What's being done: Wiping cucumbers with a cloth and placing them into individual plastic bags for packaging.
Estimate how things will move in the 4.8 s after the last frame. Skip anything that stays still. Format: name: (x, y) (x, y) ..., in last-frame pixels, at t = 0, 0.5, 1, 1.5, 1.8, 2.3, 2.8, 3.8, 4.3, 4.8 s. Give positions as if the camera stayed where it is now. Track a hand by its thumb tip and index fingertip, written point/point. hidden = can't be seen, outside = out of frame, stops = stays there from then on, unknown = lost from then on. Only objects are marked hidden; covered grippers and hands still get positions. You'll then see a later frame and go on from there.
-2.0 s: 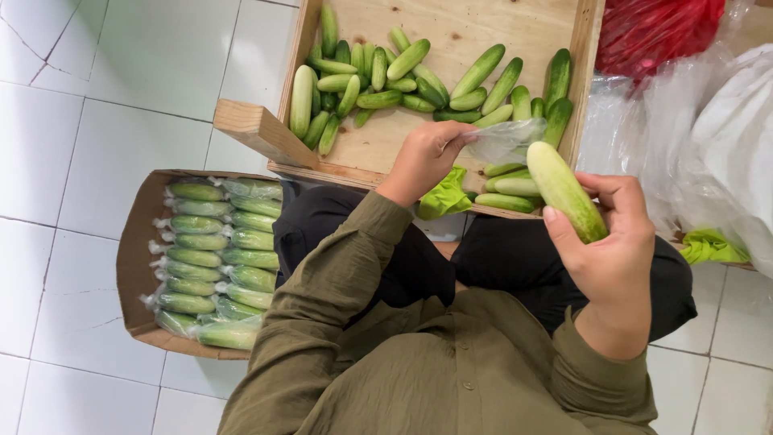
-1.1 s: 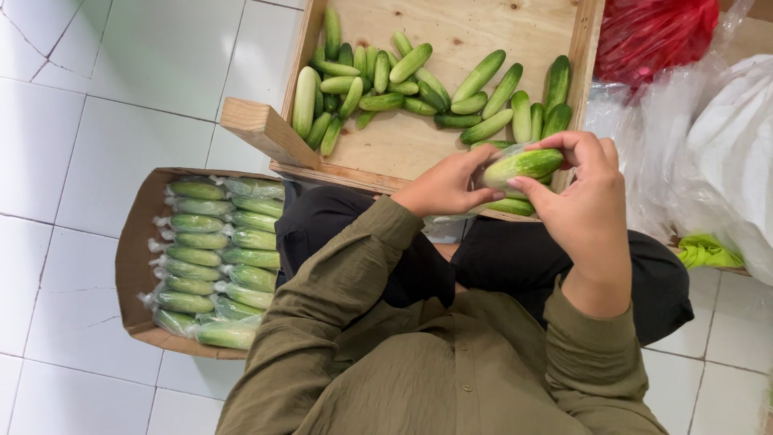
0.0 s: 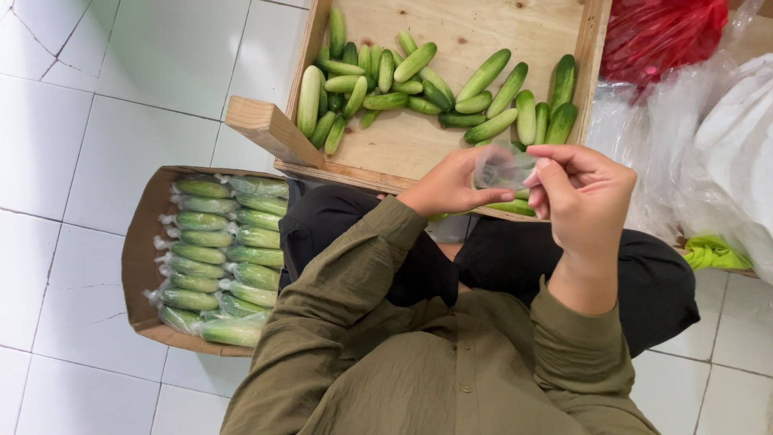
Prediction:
pale green cucumber: (498, 173) (460, 160) (451, 156) (444, 154) (436, 148) (441, 153) (444, 159) (453, 183) (447, 203) (449, 214)
clear plastic bag: (502, 167) (479, 103) (463, 105) (450, 105) (433, 101) (429, 101) (432, 102) (456, 136) (507, 154) (512, 163)
left hand: (515, 200)/(517, 166) (484, 136)/(481, 134) (466, 123)/(466, 123) (452, 116)/(452, 119) (430, 104)/(441, 111) (427, 104)/(438, 103) (431, 110)/(440, 110) (475, 130)/(489, 127) (493, 169)/(496, 170) (513, 185)/(489, 202)
right hand: (543, 159)/(533, 152) (512, 167)/(527, 137) (466, 189)/(471, 183) (466, 183)/(469, 179) (480, 178)/(471, 177) (465, 185)/(470, 174) (444, 188)/(447, 179) (462, 206)/(447, 191) (485, 184)/(516, 128) (554, 128)/(547, 131)

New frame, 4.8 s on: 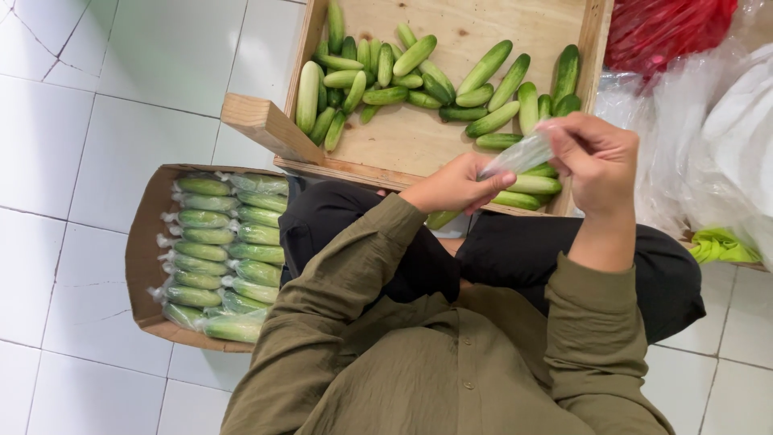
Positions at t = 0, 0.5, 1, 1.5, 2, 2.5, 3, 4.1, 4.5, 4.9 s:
pale green cucumber: (449, 211) (442, 211) hidden hidden hidden (459, 206) (487, 180) (486, 149) (489, 177) (467, 166)
clear plastic bag: (513, 160) (510, 153) (505, 165) (501, 176) (488, 150) (464, 189) (483, 172) (481, 142) (483, 152) (473, 155)
left hand: (514, 182)/(490, 199) (511, 168)/(482, 189) (503, 180)/(481, 186) (499, 194)/(480, 195) (477, 162)/(467, 159) (479, 159)/(474, 156) (480, 138)/(465, 144) (479, 141)/(473, 134) (480, 136)/(481, 133) (491, 140)/(490, 137)
right hand: (556, 124)/(549, 127) (533, 122)/(543, 122) (503, 156)/(516, 121) (534, 174)/(531, 192) (508, 146)/(507, 144) (491, 150)/(489, 140) (442, 164)/(450, 162) (466, 156)/(470, 151) (469, 146)/(472, 149) (489, 141)/(494, 143)

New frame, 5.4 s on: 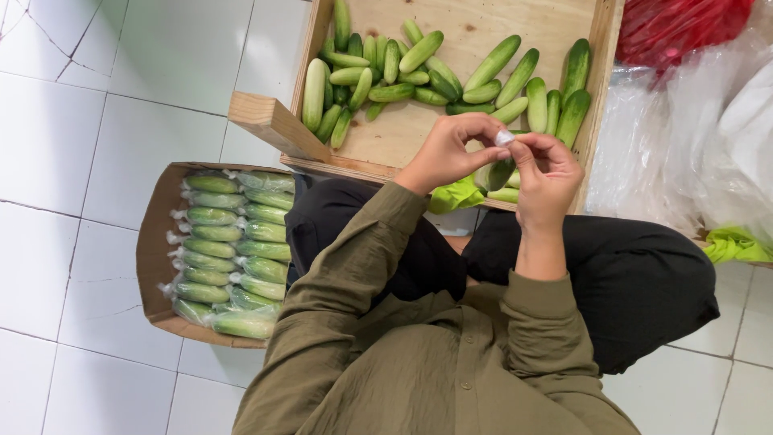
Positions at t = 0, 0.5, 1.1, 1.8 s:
pale green cucumber: (499, 173) (484, 174) (475, 171) (479, 179)
clear plastic bag: (501, 160) (489, 160) (481, 158) (488, 168)
left hand: (509, 154)/(505, 143) (501, 153)/(498, 147) (491, 128)/(497, 120) (505, 147)/(508, 138)
right hand: (515, 138)/(523, 133) (503, 139)/(500, 130) (500, 131)/(500, 139) (516, 134)/(515, 136)

